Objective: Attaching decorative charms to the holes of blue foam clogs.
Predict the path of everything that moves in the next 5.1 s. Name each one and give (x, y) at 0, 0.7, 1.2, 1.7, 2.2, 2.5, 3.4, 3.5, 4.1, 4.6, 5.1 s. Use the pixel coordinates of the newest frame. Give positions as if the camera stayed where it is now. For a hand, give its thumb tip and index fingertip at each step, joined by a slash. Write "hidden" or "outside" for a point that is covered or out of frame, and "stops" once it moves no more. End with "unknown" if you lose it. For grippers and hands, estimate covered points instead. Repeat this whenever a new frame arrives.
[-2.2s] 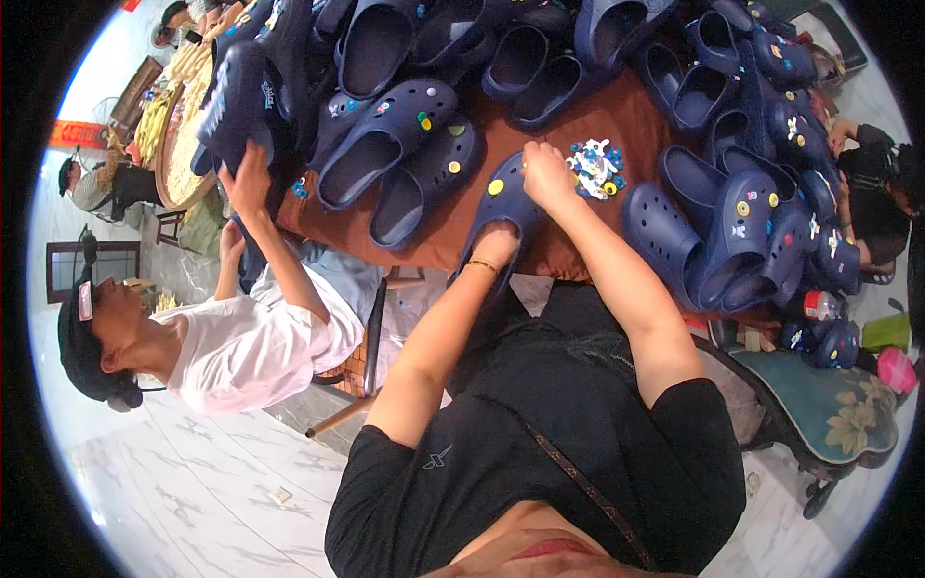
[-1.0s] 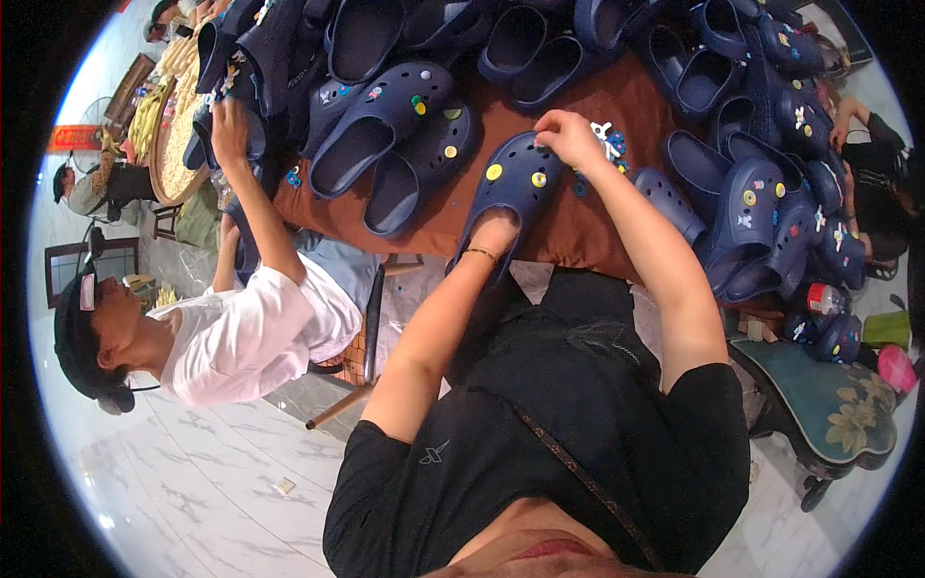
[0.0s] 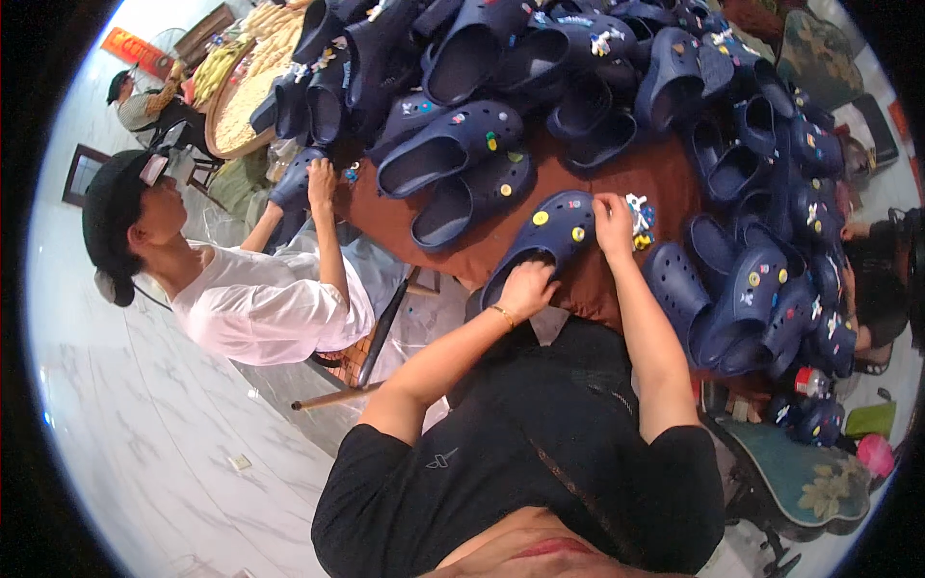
navy foam clog: (541, 243) outside (538, 17) (538, 17) (538, 17) (538, 17) (538, 17) (538, 17) hidden hidden hidden
navy foam clog: (741, 303) (741, 303) (740, 299) (582, 237) (545, 229) (540, 229) (543, 241) (543, 242) (551, 233) stops
round yellow charm: (578, 234) (602, 121) (615, 13) hidden hidden hidden hidden hidden hidden hidden hidden
round yellow charm: (782, 275) (782, 275) (782, 271) (614, 180) (572, 182) hidden hidden hidden hidden hidden hidden
round yellow charm: (753, 279) (753, 279) (750, 274) (571, 204) (533, 198) (534, 199) hidden hidden hidden hidden hidden
left hand: (561, 285)/(549, 272) (522, 20)/outside (526, 93)/(547, 67) (546, 286)/(558, 278) (547, 260)/(554, 242) (543, 260)/(551, 247) (549, 264)/(553, 259) (548, 266)/(551, 261) stops
right hand: (600, 204)/(601, 202) (661, 280)/(659, 277) (758, 319)/(769, 301) (607, 236)/(603, 221) (566, 195)/(577, 183) (569, 195)/(576, 186) (535, 209)/(542, 209) (532, 209)/(541, 209) (628, 198)/(634, 207) (574, 211)/(580, 220) (614, 201)/(623, 208)

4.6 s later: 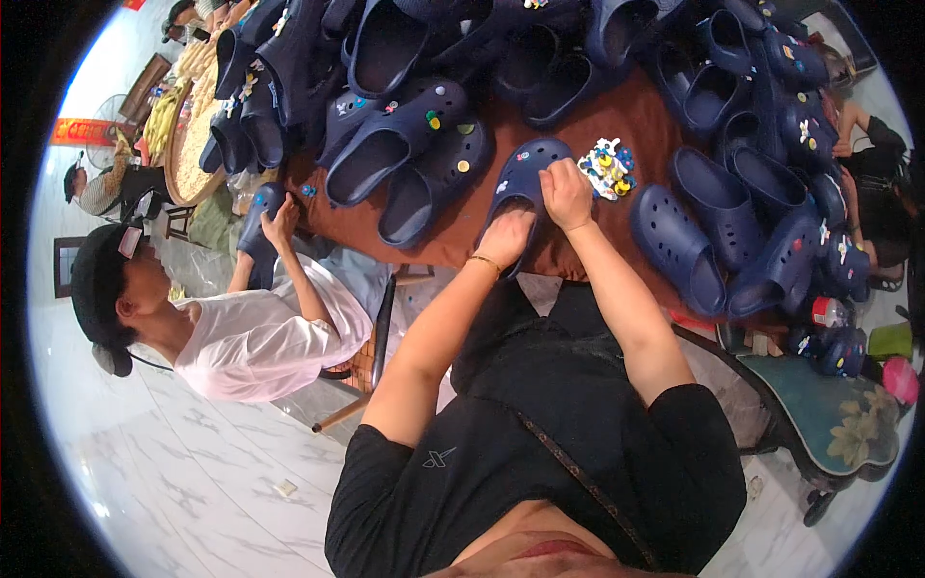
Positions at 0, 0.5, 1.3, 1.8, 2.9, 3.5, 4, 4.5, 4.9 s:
round blue charm: hidden hidden (582, 152) (551, 178) (550, 179) (550, 179) (550, 178) (548, 175) (534, 155)
white cartoon figure charm: hidden hidden hidden hidden hidden (574, 153) (557, 155) (550, 153) (535, 132)
left hand: (526, 226)/(527, 225) (523, 226)/(525, 222) (524, 226)/(526, 223) (526, 227)/(527, 224) (524, 225)/(527, 220) (526, 225)/(530, 218) (527, 226)/(531, 220) (526, 223)/(531, 215) (527, 204)/(517, 180)
right hand: (543, 170)/(552, 177) (586, 149)/(598, 155) (589, 156)/(590, 150) (554, 182)/(565, 180) (630, 157)/(632, 152) (584, 149)/(579, 145) (555, 155)/(569, 157) (555, 147)/(565, 138) (546, 244)/(551, 209)

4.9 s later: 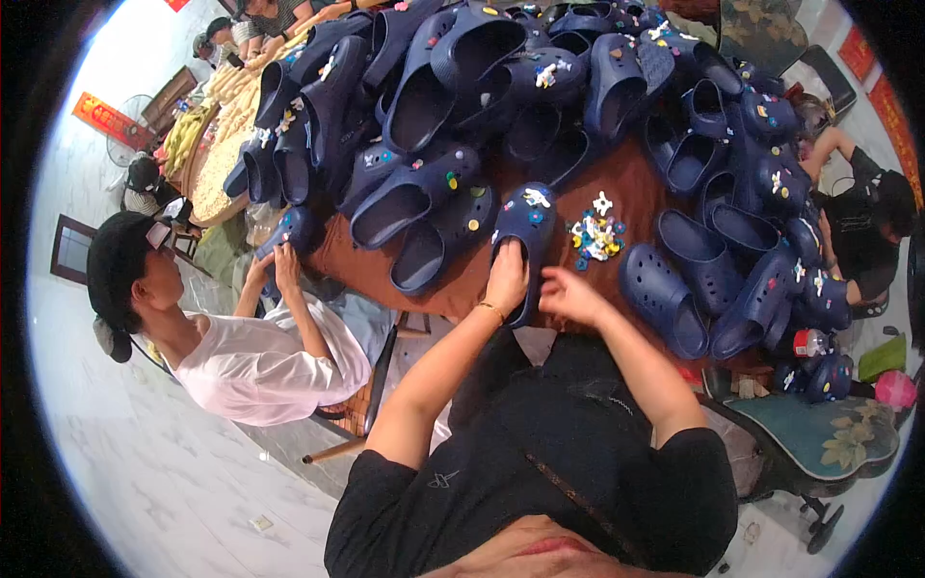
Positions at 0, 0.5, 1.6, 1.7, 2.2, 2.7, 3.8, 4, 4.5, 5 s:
navy foam clog: (522, 243) (588, 185) (568, 43) stops
navy foam clog: (699, 260) (699, 260) (689, 250) (689, 250) (589, 210) (519, 267) (515, 275) (521, 275) (520, 271) hidden
round blue charm: (535, 218) (625, 167) hidden hidden hidden hidden hidden hidden hidden hidden
white cartoon figure charm: (536, 198) (632, 141) hidden hidden hidden hidden hidden hidden hidden hidden
blue flower-shaped charm: hidden hidden hidden hidden hidden (581, 263) (581, 263) (581, 263) (581, 263) (557, 262)
left hand: (527, 262)/(519, 241) (564, 260)/(569, 220) (554, 331)/(564, 307) (551, 331)/(560, 308) (506, 297)/(517, 270) (502, 288)/(508, 275) (521, 298)/(515, 293) (528, 299)/(519, 291) (515, 298)/(510, 301) unknown
right hand: (542, 299)/(547, 268) (560, 253)/(575, 225) (702, 259)/(701, 252) (702, 263)/(701, 260) (610, 243)/(614, 242) (564, 217)/(568, 213) (548, 226)/(551, 214) (552, 226)/(554, 211) (622, 213)/(623, 211) (562, 265)/(568, 260)

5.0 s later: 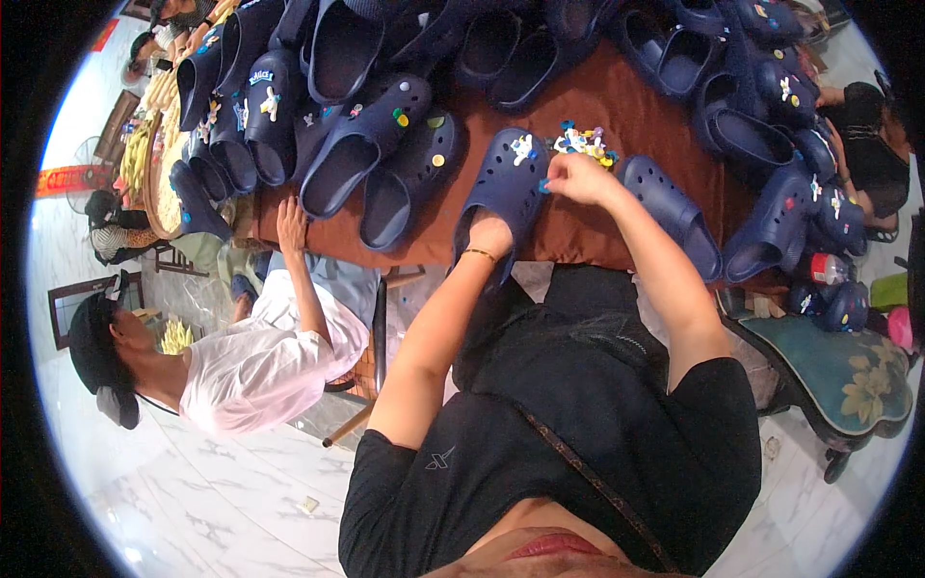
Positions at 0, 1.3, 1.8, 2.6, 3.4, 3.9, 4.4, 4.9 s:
navy foam clog: hidden hidden (504, 206) (510, 216) (501, 195) (379, 65) (294, 1) (294, 1)
white and yellow figure charm: hidden hidden hidden hidden (521, 149) outside hidden hidden
blue flower-shaped charm: (543, 186) hidden (540, 195) (544, 200) (533, 192) (398, 62) outside outside
small yellow charm: hidden hidden (495, 169) (495, 175) (492, 167) (325, 38) hidden hidden
right hand: (550, 187)/(556, 181) (605, 149)/(606, 142) (503, 172)/(503, 158) (502, 163)/(499, 161) (559, 229)/(561, 230) (557, 226)/(559, 224) (555, 225)/(559, 225) (562, 274)/(561, 270)

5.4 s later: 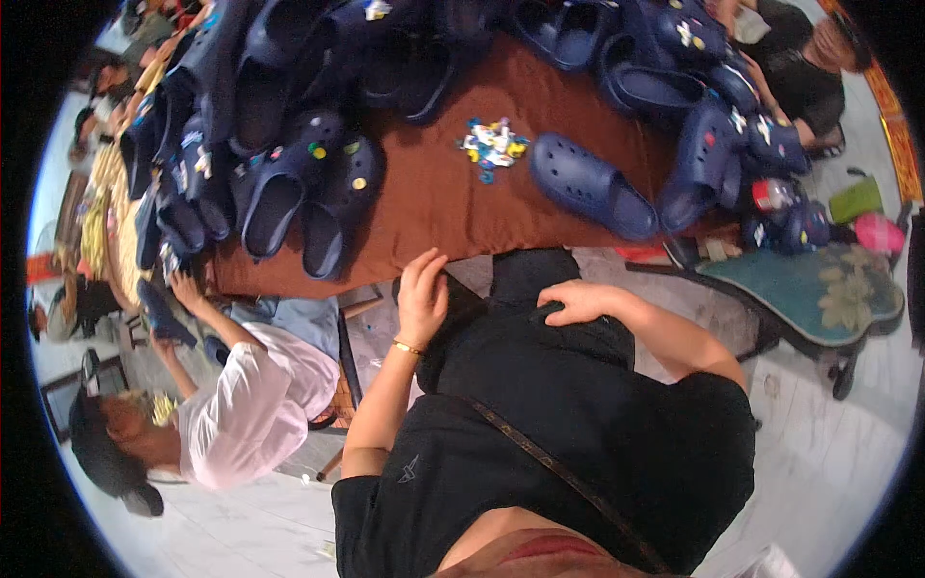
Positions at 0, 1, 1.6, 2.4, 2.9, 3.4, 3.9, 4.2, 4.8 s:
navy foam clog: (593, 185) (593, 183) (426, 213) (439, 216) (435, 217) (447, 215) (439, 215) stops
round yellow charm: hidden hidden hidden (519, 154) (452, 187) (463, 176) (457, 182) stops
left hand: (441, 281)/(444, 260) (453, 286)/(454, 268) (438, 245)/(434, 224) (455, 215)/(452, 211) (460, 178)/(463, 169) (461, 191)/(459, 182) (459, 185)/(456, 172) (466, 174)/(462, 162) (469, 175)/(467, 167)
right hand: (552, 325)/(542, 308) (628, 168)/(624, 160) (460, 221)/(467, 208) (524, 141)/(521, 139) (459, 179)/(460, 177) (468, 177)/(467, 171) (458, 184)/(456, 178) (459, 182)/(457, 173) (482, 171)/(478, 165)

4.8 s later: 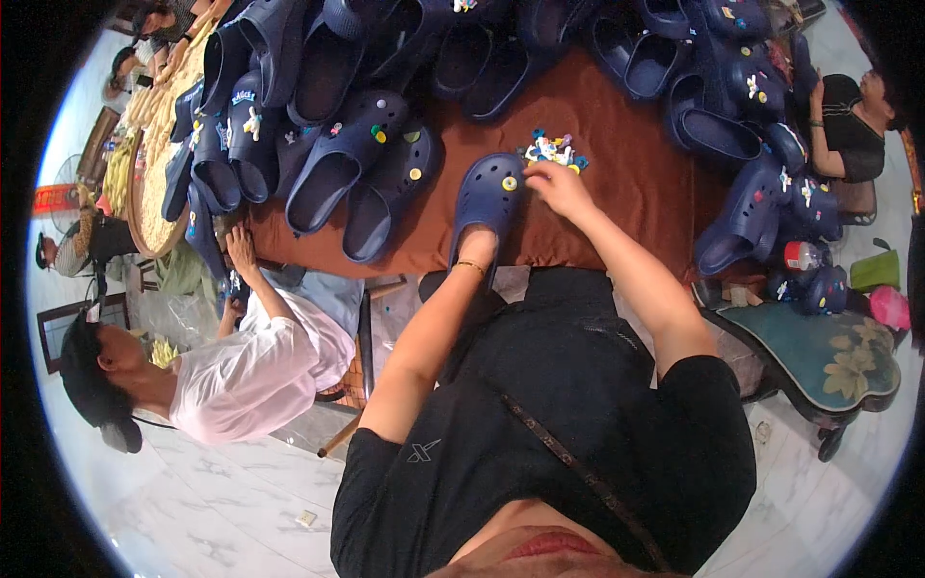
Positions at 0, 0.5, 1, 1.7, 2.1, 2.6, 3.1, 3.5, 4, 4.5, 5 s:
round yellow charm: (509, 184) (528, 195) stops
small blue charm: hidden hidden hidden hidden (474, 145) (479, 129) (499, 169) (498, 175) stops
left hand: (522, 179)/(519, 170) (539, 194)/(537, 184) (528, 192)/(528, 187) (529, 195)/(532, 186) (533, 195)/(535, 183) (534, 192)/(534, 180) (531, 189)/(533, 179) (528, 194)/(528, 184) (518, 199)/(518, 185) (531, 190)/(528, 181) (538, 192)/(536, 184)
right hand: (536, 178)/(532, 171) (590, 165)/(590, 158) (504, 173)/(499, 167) (492, 180)/(498, 168) (558, 142)/(563, 142) (483, 149)/(484, 137) (505, 164)/(503, 164) (504, 174)/(502, 170) (508, 188)/(505, 180) (499, 169)/(493, 166) (577, 163)/(582, 157)

